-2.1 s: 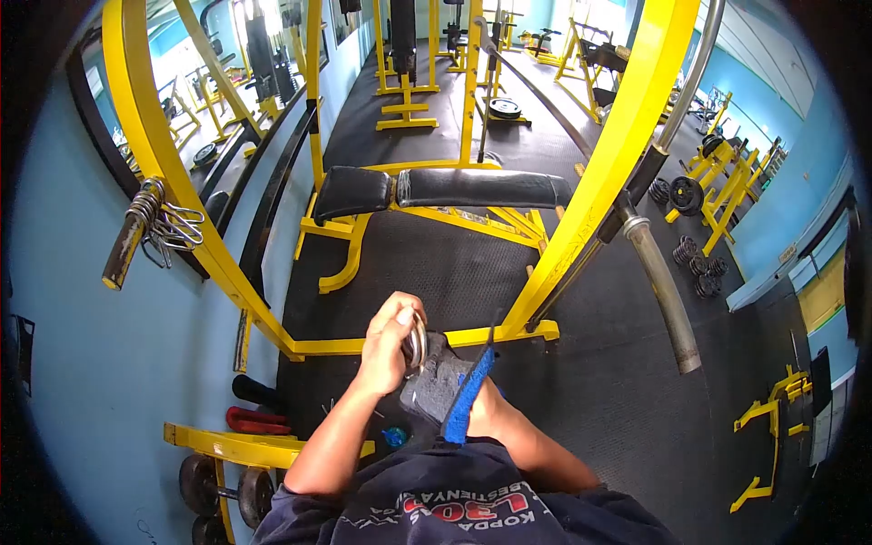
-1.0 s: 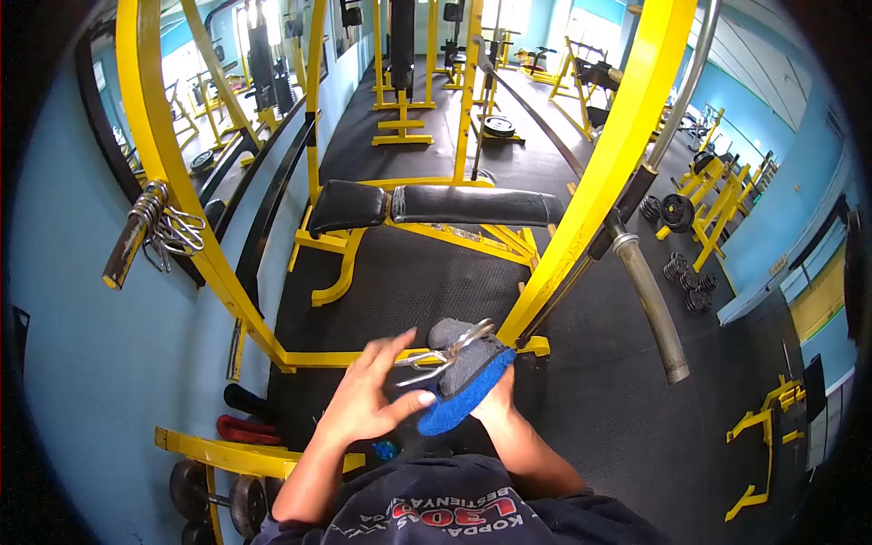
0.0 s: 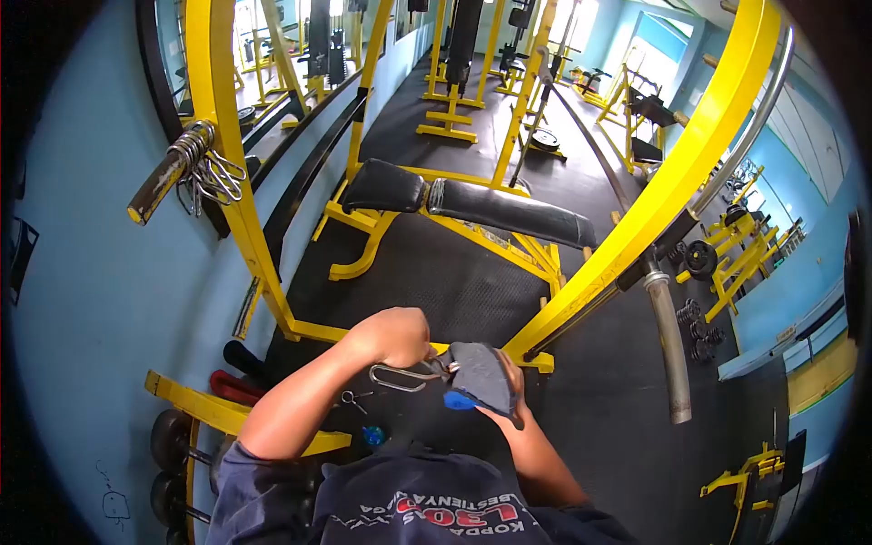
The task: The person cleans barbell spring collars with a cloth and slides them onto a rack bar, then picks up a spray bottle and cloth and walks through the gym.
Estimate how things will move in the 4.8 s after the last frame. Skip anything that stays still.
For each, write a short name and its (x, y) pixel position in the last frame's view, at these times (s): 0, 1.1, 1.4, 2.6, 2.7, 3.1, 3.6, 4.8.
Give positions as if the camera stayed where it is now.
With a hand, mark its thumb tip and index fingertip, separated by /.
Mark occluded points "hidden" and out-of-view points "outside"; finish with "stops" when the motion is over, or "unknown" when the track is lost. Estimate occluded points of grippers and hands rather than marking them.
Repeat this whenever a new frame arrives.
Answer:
blue and grey cloth: (480, 379) (350, 412) (254, 389) (209, 271) (221, 278) (347, 368) (416, 395) (421, 417)
steel spring collar: (416, 371) (332, 366) (201, 299) (204, 171) (209, 173) (194, 179) hidden hidden
steel spring collar: (354, 401) (354, 401) (354, 401) (354, 401) (354, 401) (354, 401) (354, 401) (382, 384)
left hand: (431, 352)/(420, 350) (305, 385)/(324, 388) (189, 333)/(206, 328) (183, 212)/(183, 199) (186, 213)/(183, 199) (260, 306)/(252, 292) (389, 411)/(384, 402) (386, 394)/(385, 394)
right hand: (458, 382)/(471, 354) (355, 401)/(313, 371) (217, 356)/(212, 328) (200, 214)/(210, 194) (207, 226)/(220, 205) (350, 350)/(353, 341) (422, 396)/(427, 390) (422, 423)/(431, 417)

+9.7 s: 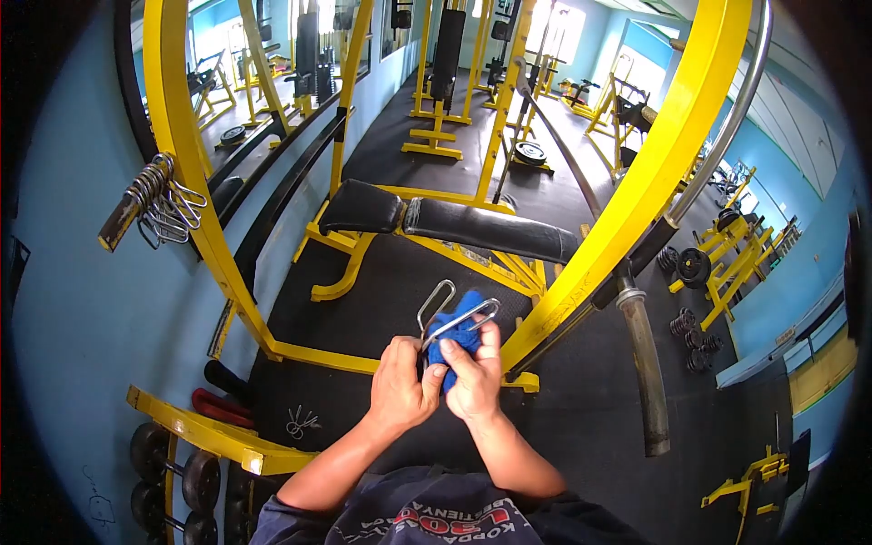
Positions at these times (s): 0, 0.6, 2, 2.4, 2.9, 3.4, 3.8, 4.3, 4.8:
blue and grey cloth: (455, 337) (464, 368) (439, 350) (430, 358) (429, 367) (431, 376) (416, 379) (438, 363) (275, 416)
steel spring collar: (447, 322) (432, 345) (412, 362) (405, 388) (412, 372) (409, 368) (378, 389) (361, 363) (215, 354)
left hand: (442, 363)/(421, 346) (421, 375)/(408, 354) (409, 343)/(418, 307) (438, 357)/(411, 305) (415, 416)/(401, 359) (385, 376)/(382, 381) (383, 371)/(374, 373) (331, 366)/(336, 376) (211, 373)/(214, 388)
right hand: (445, 341)/(466, 317) (477, 351)/(488, 331) (434, 368)/(449, 330) (423, 353)/(434, 331) (428, 353)/(443, 343) (435, 350)/(443, 334) (425, 389)/(418, 377) (469, 383)/(465, 369) (248, 407)/(244, 384)

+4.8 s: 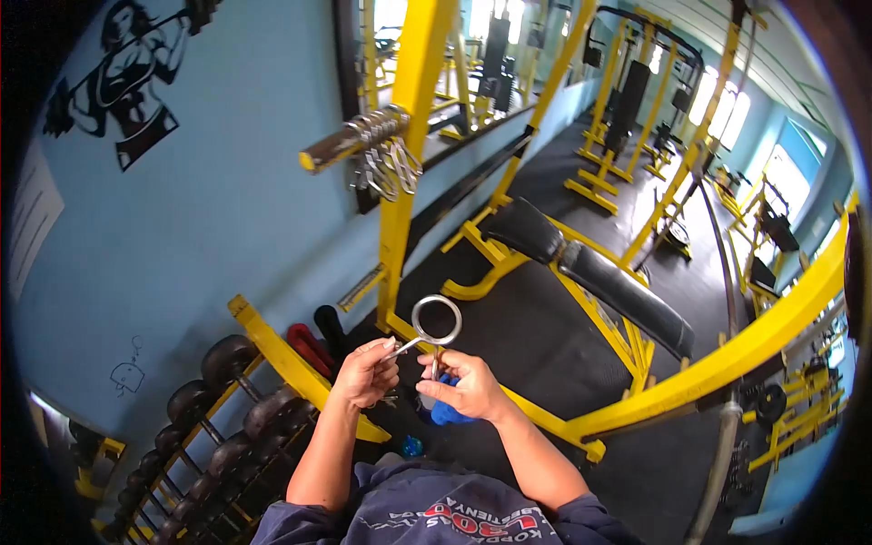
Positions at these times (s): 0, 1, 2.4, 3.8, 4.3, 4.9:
blue and grey cloth: (444, 406) (358, 246) (512, 359) (446, 422) (450, 432) (571, 391)
steel spring collar: (432, 334) (314, 171) (363, 156) hidden hidden hidden
steel spring collar: (377, 394) (377, 394) hidden (386, 392) (384, 389) (544, 380)
left hand: (388, 340)/(383, 355) (319, 209)/(324, 191) (494, 345)/(505, 330) (383, 404)/(373, 387) (374, 395)/(361, 393) (523, 383)/(507, 388)
right hand: (422, 389)/(423, 364) (332, 215)/(341, 199) (528, 343)/(538, 342) (444, 420)/(442, 421) (445, 430)/(444, 433) (553, 404)/(562, 393)

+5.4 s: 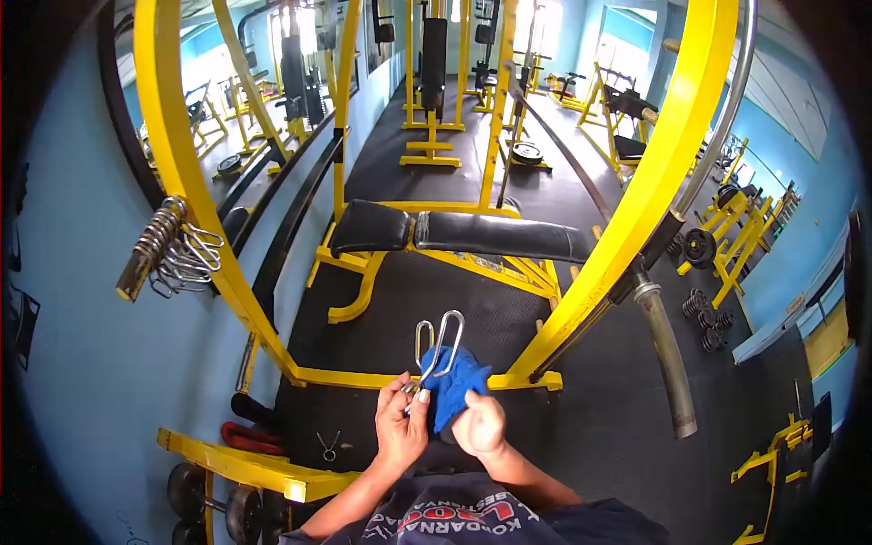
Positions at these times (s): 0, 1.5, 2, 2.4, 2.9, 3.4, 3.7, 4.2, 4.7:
blue and grey cloth: (454, 381) (429, 412) (462, 405) (406, 453) (393, 431) (383, 419) (400, 427) (440, 436) (421, 430)
steel spring collar: (432, 357) (402, 386) (400, 391) (366, 400) (370, 417) (359, 413) (341, 410) (345, 411) (362, 393)
left hand: (425, 396)/(423, 395) (404, 429)/(380, 426) (390, 426)/(362, 413) (385, 395)/(376, 374) (381, 405)/(389, 372) (359, 391)/(376, 361) (326, 388)/(339, 359) (313, 389)/(328, 357) (326, 372)/(339, 355)
right hand: (469, 388)/(447, 362) (434, 404)/(426, 387) (471, 399)/(458, 379) (408, 455)/(407, 453) (407, 404)/(395, 397) (394, 428)/(392, 412) (405, 438)/(402, 425) (438, 439)/(433, 429) (421, 435)/(412, 425)

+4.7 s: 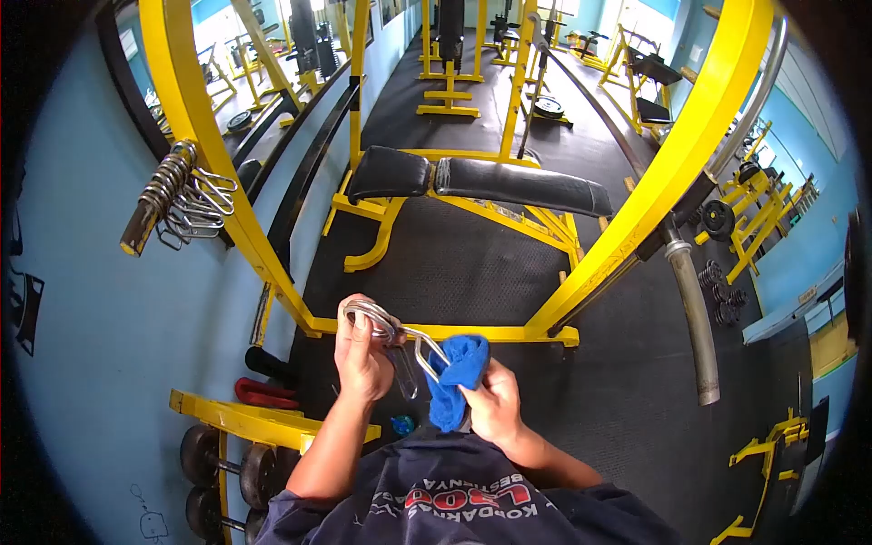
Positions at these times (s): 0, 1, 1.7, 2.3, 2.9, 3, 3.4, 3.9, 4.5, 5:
blue and grey cloth: (456, 379) (438, 351) (468, 315) (430, 334) (475, 360) (469, 361) (351, 385) (198, 361) (194, 311) (184, 306)
steel spring collar: (394, 338) (428, 315) (429, 321) (408, 340) (408, 333) (392, 329) (283, 387) (197, 343) (155, 252) (164, 218)
left hand: (355, 315)/(368, 295) (442, 342)/(422, 311) (398, 327)/(394, 342) (399, 335)/(385, 340) (368, 346)/(371, 357) (360, 356)/(367, 361) (284, 386)/(326, 389) (187, 343)/(207, 335) (160, 291)/(149, 271) (165, 259)/(162, 252)
right hand: (456, 384)/(446, 373) (438, 332)/(431, 321) (469, 313)/(469, 300) (437, 350)/(429, 338) (478, 319)/(476, 325) (451, 338)/(449, 328) (323, 394)/(290, 367) (170, 346)/(168, 343) (160, 262)/(172, 263) (169, 264)/(178, 234)

